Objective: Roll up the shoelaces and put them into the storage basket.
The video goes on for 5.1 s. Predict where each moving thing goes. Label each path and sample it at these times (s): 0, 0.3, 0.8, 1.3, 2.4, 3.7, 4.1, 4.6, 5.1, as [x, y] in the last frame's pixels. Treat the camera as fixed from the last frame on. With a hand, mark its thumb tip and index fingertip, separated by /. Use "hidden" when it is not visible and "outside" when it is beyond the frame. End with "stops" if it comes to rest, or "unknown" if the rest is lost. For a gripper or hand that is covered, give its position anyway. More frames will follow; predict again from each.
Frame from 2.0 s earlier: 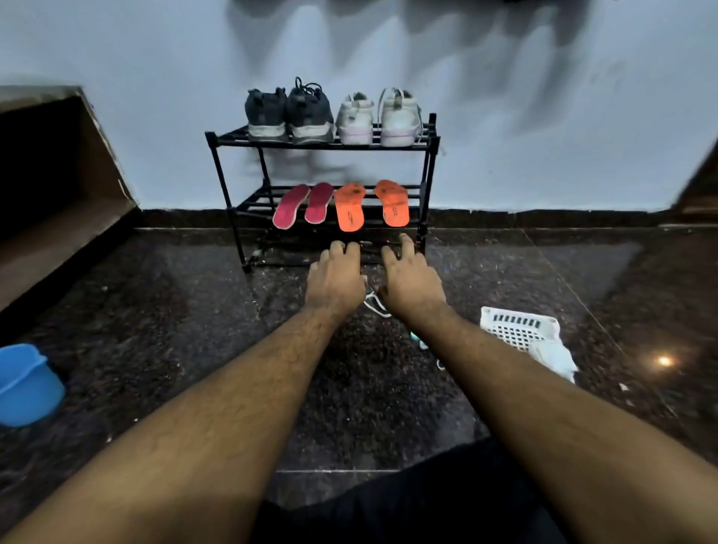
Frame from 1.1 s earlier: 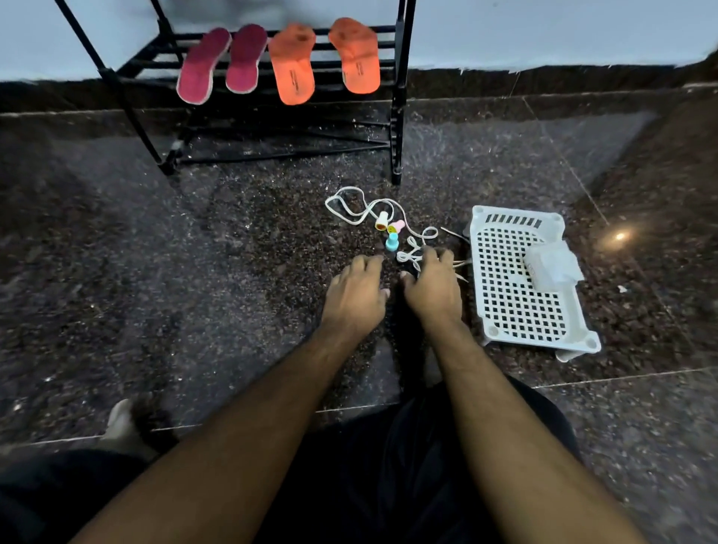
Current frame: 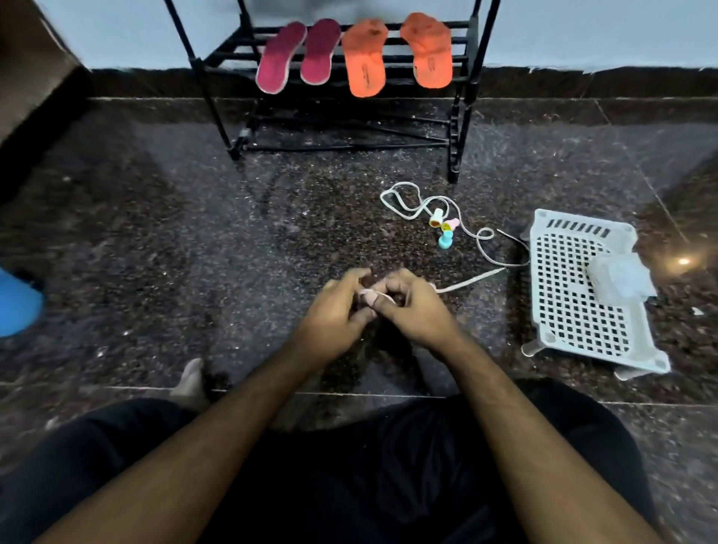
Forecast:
white shoelace: [415, 292] [360, 264] [351, 253] [334, 299] [328, 299] [354, 272] [317, 275] [325, 265] [356, 275]
left hand: [369, 310]/[369, 275] [316, 264]/[329, 273] [310, 214]/[309, 236] [304, 228]/[316, 242] [303, 224]/[323, 217] [345, 260]/[360, 283] [306, 230]/[329, 238] [316, 244]/[343, 252] [346, 253]/[352, 285]
right hand: [367, 295]/[367, 301] [363, 262]/[357, 278] [366, 268]/[370, 285] [352, 308]/[348, 319] [323, 304]/[318, 314] [369, 245]/[365, 271] [326, 301]/[334, 328] [336, 281]/[334, 302] [365, 246]/[363, 267]

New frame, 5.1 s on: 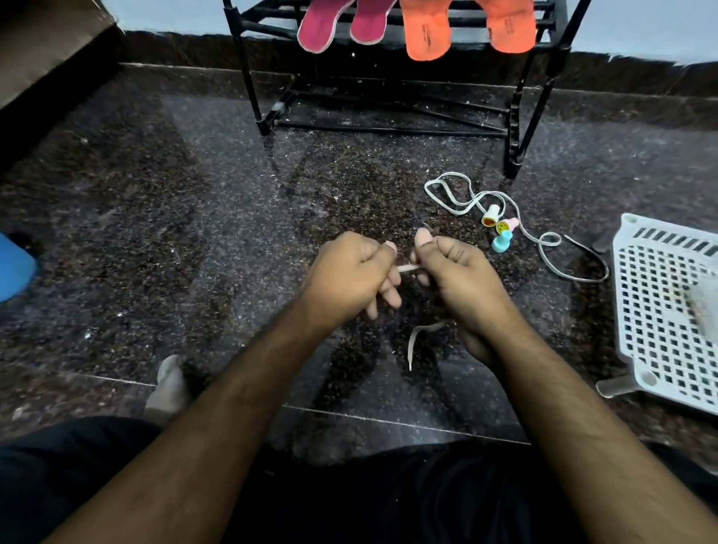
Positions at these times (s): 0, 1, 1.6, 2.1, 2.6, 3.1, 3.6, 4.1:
white shoelace: [405, 269] [393, 291] [374, 235] [387, 260] [376, 253] [386, 257] [390, 270] [392, 278]
left hand: [390, 242]/[393, 284] [409, 258]/[415, 290] [350, 206]/[367, 230] [372, 216]/[366, 256] [359, 209]/[355, 255] [390, 218]/[385, 258] [389, 223]/[389, 266] [394, 228]/[392, 264]
right hand: [417, 234]/[411, 261] [433, 230]/[423, 227] [398, 252]/[405, 252] [392, 249]/[395, 235] [383, 265]/[376, 261] [394, 258]/[392, 272] [397, 258]/[392, 256] [405, 240]/[392, 273]

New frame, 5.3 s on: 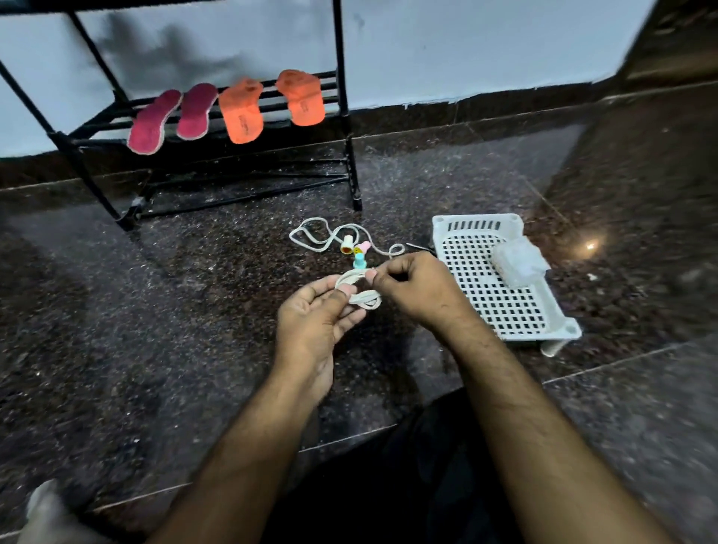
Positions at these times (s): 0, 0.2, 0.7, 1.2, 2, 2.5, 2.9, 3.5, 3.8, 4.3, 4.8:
white shoelace: [359, 290] [408, 288] [503, 303] [524, 312] stops
white shoelace: [337, 232] [337, 232] [337, 232] [337, 232] [337, 232] [337, 232] [337, 232] [321, 241] [306, 256] [276, 292] [282, 296]
left hand: [347, 290]/[345, 281] [399, 287]/[396, 283] [504, 289]/[497, 291] [515, 298]/[514, 297] [363, 306]/[360, 301] [329, 316]/[329, 310] [350, 296]/[347, 291] [340, 298]/[324, 274] [293, 310]/[284, 271] [220, 312]/[233, 320] [268, 328]/[230, 283]
right hand: [367, 273]/[369, 281] [421, 269]/[423, 284] [519, 288]/[527, 302] [551, 294]/[556, 298] [395, 292]/[399, 288] [372, 299]/[389, 283] [388, 282]/[405, 263] [323, 250]/[329, 250] [294, 307]/[294, 303] [263, 291]/[267, 310] [279, 290]/[292, 298]

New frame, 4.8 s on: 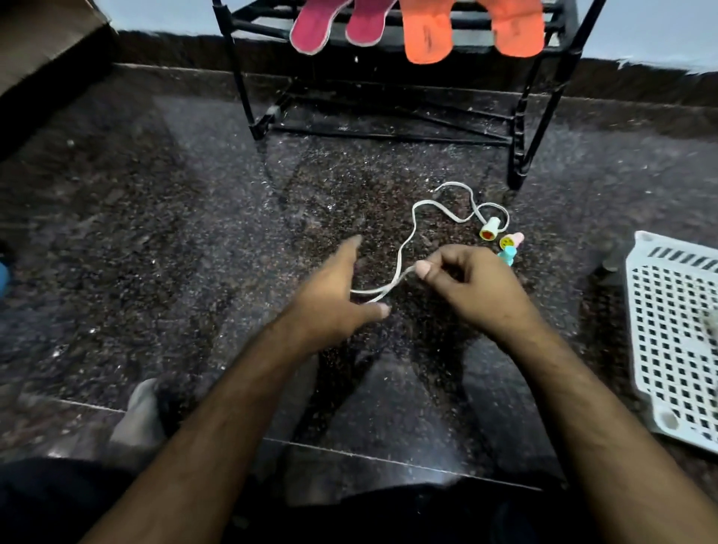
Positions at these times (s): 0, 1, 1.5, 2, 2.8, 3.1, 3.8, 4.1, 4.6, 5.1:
white shoelace: [399, 267] [360, 278] [369, 260] [367, 246] [379, 267] [406, 277] [393, 259] [372, 275] [355, 261] [378, 295]
left hand: [392, 310]/[359, 237] [350, 222]/[332, 205] [367, 212]/[365, 197] [348, 210]/[350, 184] [321, 203]/[347, 203] [388, 228]/[410, 255] [355, 211]/[378, 227] [309, 186]/[407, 230] [295, 186]/[362, 207] [365, 198]/[427, 255]
right hand: [417, 267]/[427, 281] [366, 273]/[364, 295] [381, 259]/[370, 283] [387, 254]/[380, 286] [415, 266]/[424, 292] [438, 228]/[428, 254] [400, 251]/[391, 286] [413, 255]/[418, 301] [413, 254]/[416, 296] [419, 258]/[428, 301]

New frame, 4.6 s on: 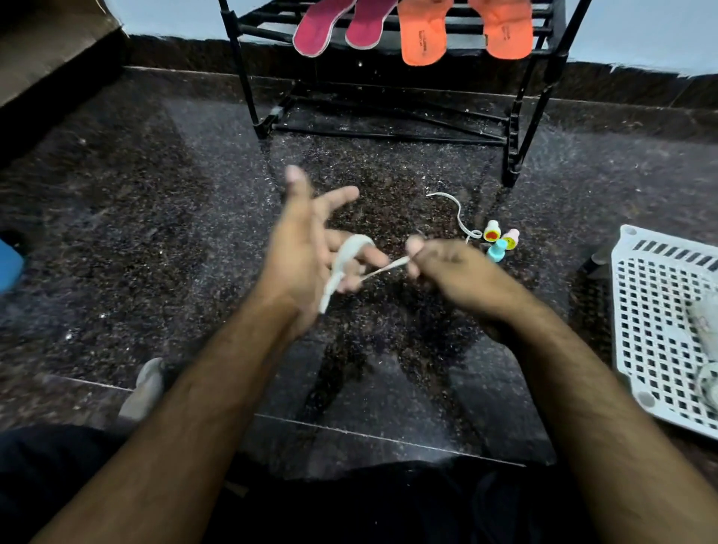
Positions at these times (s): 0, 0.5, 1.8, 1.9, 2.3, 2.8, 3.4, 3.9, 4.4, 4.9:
white shoelace: [352, 251] [374, 283] [378, 268] [348, 249] [355, 230] [382, 268] [396, 274] [402, 278] [407, 278] [419, 256]
left hand: [295, 174]/[357, 197] [357, 182]/[416, 239] [347, 197]/[360, 212] [320, 183]/[325, 197] [336, 185]/[349, 180] [382, 220]/[386, 215] [398, 230]/[405, 224] [405, 233]/[404, 223] [419, 250]/[419, 224] [414, 267]/[409, 219]
right hand: [405, 240]/[407, 280] [410, 244]/[418, 285] [413, 213]/[407, 248] [387, 242]/[388, 278] [377, 269]/[369, 293] [389, 240]/[389, 232] [396, 273]/[380, 275] [402, 266]/[401, 281] [414, 277]/[415, 294] [435, 255]/[426, 265]

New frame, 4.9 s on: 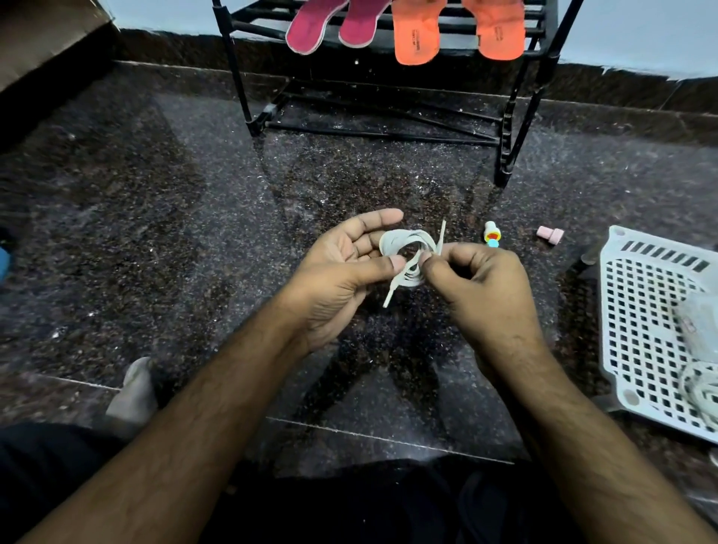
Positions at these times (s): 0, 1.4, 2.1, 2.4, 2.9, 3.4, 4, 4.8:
white shoelace: [408, 256] [700, 347] [646, 375] [652, 375] stops
small turquoise stamp: [492, 243] [492, 243] [492, 243] [492, 243] [492, 243] [492, 243] [492, 243] [459, 256]
left hand: [404, 267]/[399, 219] [637, 355]/[636, 332] [647, 326]/[653, 326] [611, 334]/[625, 325] [586, 349]/[596, 331] [489, 334]/[494, 319] [457, 259]/[461, 249] [458, 266]/[462, 247]
right hand: [425, 254]/[416, 264] [710, 345]/[717, 390] [656, 369]/[683, 380] [707, 343]/[717, 353] [667, 342]/[668, 337] [552, 330]/[575, 308] [507, 258]/[527, 248] [463, 246]/[467, 251]

